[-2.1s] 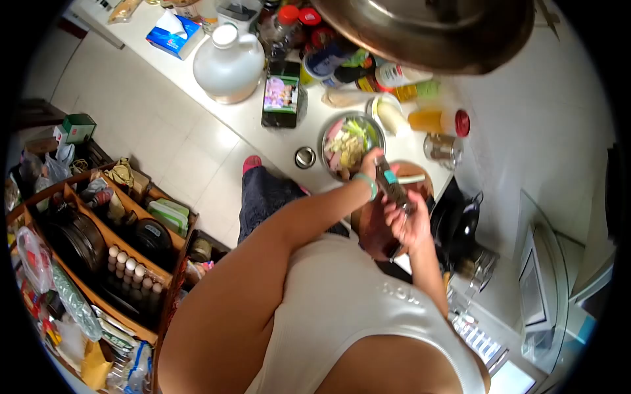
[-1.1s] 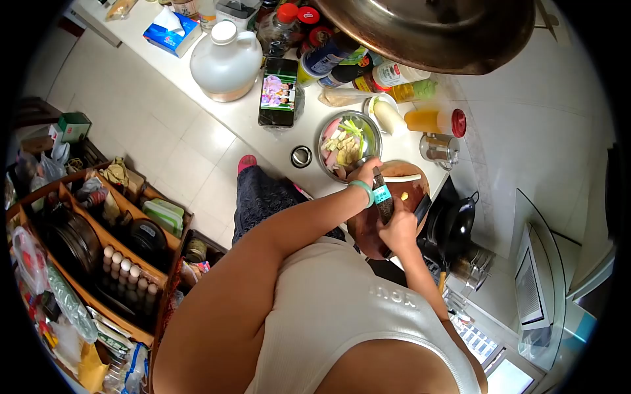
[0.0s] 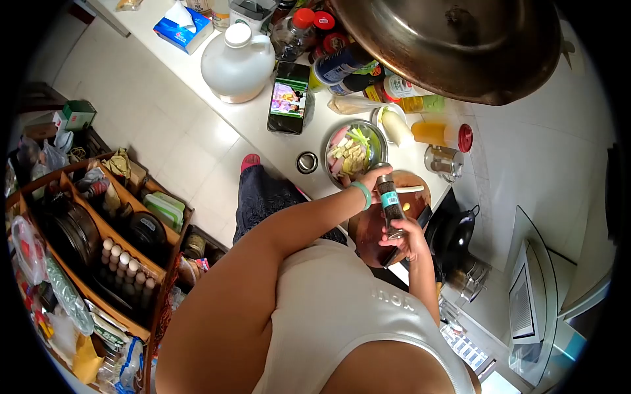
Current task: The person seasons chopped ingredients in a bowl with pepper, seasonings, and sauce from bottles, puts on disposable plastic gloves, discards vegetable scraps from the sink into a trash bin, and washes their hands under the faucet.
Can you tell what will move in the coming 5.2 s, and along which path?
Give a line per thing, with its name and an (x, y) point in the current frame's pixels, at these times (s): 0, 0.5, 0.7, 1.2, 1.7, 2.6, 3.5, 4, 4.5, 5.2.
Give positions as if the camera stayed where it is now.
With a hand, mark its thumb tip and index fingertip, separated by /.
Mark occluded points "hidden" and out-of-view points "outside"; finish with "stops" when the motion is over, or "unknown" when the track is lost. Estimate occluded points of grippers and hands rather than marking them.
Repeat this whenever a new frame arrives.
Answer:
pepper grinder with teal label: (390, 202) (386, 204) (385, 200) (390, 195) (386, 209) (387, 198) (388, 202) (388, 211) (391, 217) (400, 222)
round metal grinder cap: (308, 163) (308, 163) (308, 163) (308, 163) (308, 163) (308, 163) (308, 163) (312, 162) (347, 165) (417, 200)
left hand: (391, 165)/(388, 176) (384, 171)/(384, 176) (381, 163)/(382, 169) (387, 162)/(390, 170) (386, 175)/(387, 180) (390, 168)/(385, 172) (373, 173)/(369, 196) (309, 175)/(317, 151) (344, 151)/(343, 159) (415, 204)/(419, 185)
right hand: (395, 220)/(385, 217) (407, 221)/(379, 220) (399, 215)/(385, 206) (411, 209)/(380, 210) (393, 220)/(381, 220) (386, 230)/(399, 206) (397, 222)/(379, 212) (382, 235)/(379, 224) (380, 241)/(386, 229) (383, 244)/(394, 227)

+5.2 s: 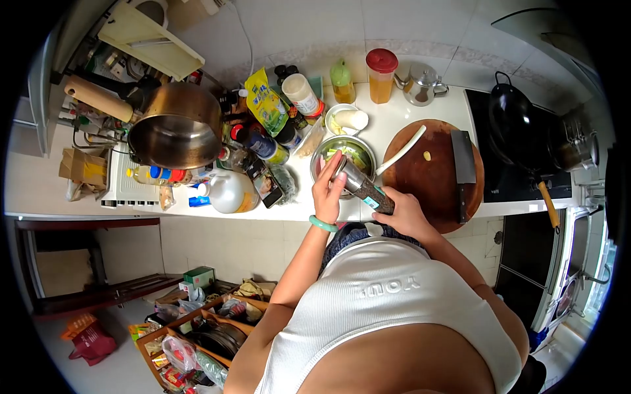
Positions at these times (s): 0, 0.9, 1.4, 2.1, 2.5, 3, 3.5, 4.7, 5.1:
pepper grinder with teal label: (364, 189) (364, 116) (315, 51) (307, 73) (308, 69) stops
round metal grinder cap: (337, 167) (341, 93) (307, 32) (299, 48) (296, 56) stops
clear jar of pale seasoning powder: (301, 96) (301, 96) (301, 96) (301, 96) (301, 96) (301, 96) (301, 96) (358, 137) (381, 159)
left hand: (339, 172)/(339, 153) (360, 113)/(361, 74) (317, 46)/(309, 29) (301, 66)/(300, 47) (302, 67)/(295, 46) (302, 63)/(300, 43) (298, 62)/(305, 54) (374, 144)/(357, 107) (398, 150)/(391, 127)
right hand: (376, 216)/(379, 194) (370, 149)/(374, 119) (406, 165)/(411, 142) (429, 202)/(431, 193) (422, 194)/(422, 185) (428, 200)/(429, 191) (424, 200)/(424, 193) (374, 164)/(393, 102) (391, 179)/(400, 135)

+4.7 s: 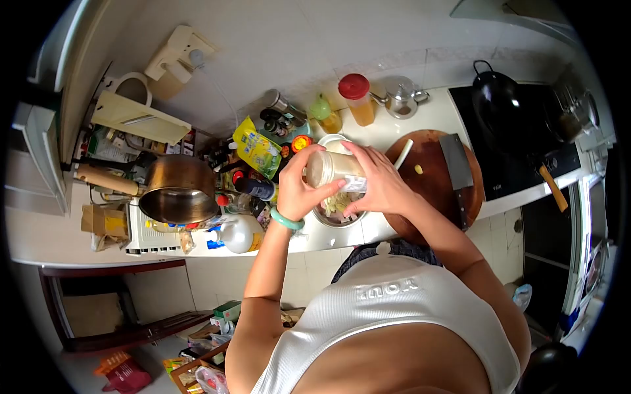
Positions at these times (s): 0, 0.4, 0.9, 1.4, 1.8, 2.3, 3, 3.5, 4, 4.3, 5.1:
clear jar of pale seasoning powder: (337, 172) (365, 189) (374, 177) (381, 173) (381, 186) (386, 225) (345, 195) (336, 207) (288, 145) (288, 139) (291, 136)
left hand: (341, 183)/(320, 151) (363, 185)/(357, 162) (360, 154)/(357, 153) (384, 178)/(375, 131) (375, 190)/(375, 157) (361, 237)/(379, 199) (329, 185)/(327, 171) (333, 206)/(323, 186) (294, 140)/(277, 125) (296, 135)/(281, 118) (286, 96)/(271, 95)
right hand: (348, 199)/(351, 139) (368, 210)/(369, 166) (397, 183)/(386, 160) (387, 193)/(393, 154) (380, 203)/(384, 165) (388, 243)/(370, 212) (363, 198)/(349, 170) (348, 223)/(338, 185) (372, 200)/(374, 165) (406, 208)/(410, 185) (419, 213)/(423, 198)

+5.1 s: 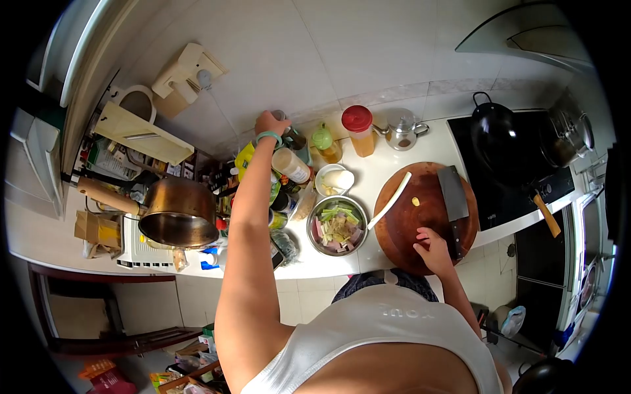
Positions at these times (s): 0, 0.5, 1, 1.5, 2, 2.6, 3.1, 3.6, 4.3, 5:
pepper grinder with teal label: (288, 131) (353, 186) (368, 227) (370, 225) (309, 141) (295, 140) hidden hidden hidden hidden
round metal grinder cap: (278, 117) (330, 179) (352, 223) (352, 220) (288, 127) (286, 123) hidden hidden hidden hidden
left hand: (290, 124)/(274, 121) (346, 196)/(341, 160) (353, 203)/(384, 192) (366, 225)/(369, 179) (301, 145)/(297, 116) (291, 133)/(288, 116) (295, 125)/(278, 105) (467, 291)/(460, 285) (517, 326)/(531, 318) (547, 358)/(568, 340)
right hand: (416, 245)/(420, 230) (356, 224)/(368, 163) (372, 241)/(374, 215) (375, 240)/(378, 215) (391, 208)/(408, 170) (442, 251)/(450, 234) (438, 266)/(444, 252) unknown

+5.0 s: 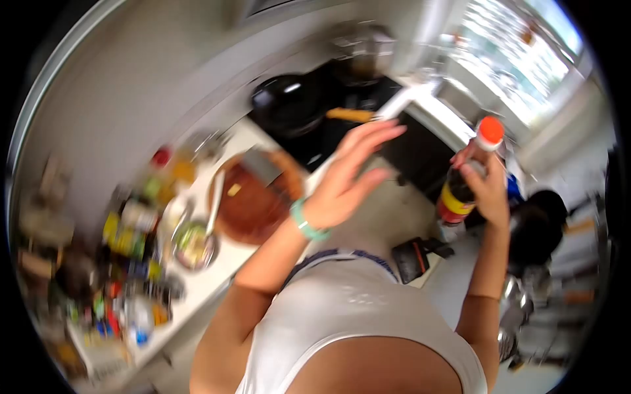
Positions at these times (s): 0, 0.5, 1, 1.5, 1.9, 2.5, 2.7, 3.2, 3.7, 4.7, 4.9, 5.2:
soy sauce bottle with yellow and red label: (465, 179) (227, 248) (197, 254) (215, 255) (221, 254) (226, 254) (222, 255) (220, 249) (227, 256) (202, 249) (199, 249) (211, 240)
orange bottle cap: (490, 129) (182, 237) (153, 253) (142, 250) (136, 257) (137, 261) (137, 262) (139, 267) (143, 263) (144, 244) (144, 237) (158, 223)
left hand: (382, 173)/(391, 133) (201, 236)/(208, 220) (185, 249)/(174, 242) (153, 248)/(152, 244) (148, 255)/(147, 252) (149, 259)/(148, 256) (149, 260)/(149, 257) (151, 265)/(150, 261) (155, 260)/(154, 256) (156, 245)/(155, 239) (159, 239)/(156, 230) (176, 228)/(169, 219)
right hand: (462, 165)/(464, 151) (228, 249)/(222, 232) (200, 261)/(198, 249) (205, 255)/(206, 246) (211, 255)/(213, 244) (212, 256)/(215, 244) (206, 257)/(209, 246) (201, 249)/(206, 239) (208, 259)/(213, 249) (184, 248)/(186, 230) (180, 247)/(183, 230) (190, 238)/(194, 227)

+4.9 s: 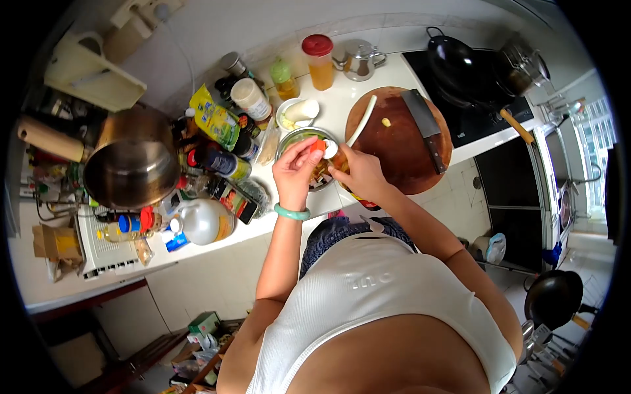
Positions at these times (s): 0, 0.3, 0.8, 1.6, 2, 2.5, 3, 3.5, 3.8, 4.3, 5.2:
soy sauce bottle with yellow and red label: (350, 179) (379, 179) (511, 248) hidden hidden hidden hidden hidden hidden hidden hidden
orange bottle cap: (317, 147) (372, 144) (555, 222) hidden hidden hidden hidden hidden hidden hidden hidden
dark sauce bottle with red neck and beige label: hidden hidden hidden hidden hidden hidden hidden hidden (549, 230) (492, 211) (361, 187)
orange bottle cap: hidden hidden hidden hidden hidden hidden hidden hidden (575, 211) (507, 178) (251, 156)
left hand: (319, 153)/(314, 137) (368, 153)/(363, 136) (550, 219)/(548, 215) (561, 226)/(562, 225) (563, 207)/(564, 208) (561, 204)/(562, 205) (561, 201)/(561, 202) (589, 205)/(590, 205) (583, 204)/(583, 207) (517, 185)/(516, 179) (260, 151)/(254, 142)
right hand: (332, 169)/(341, 150) (367, 169)/(377, 158) (518, 229)/(518, 219) unknown

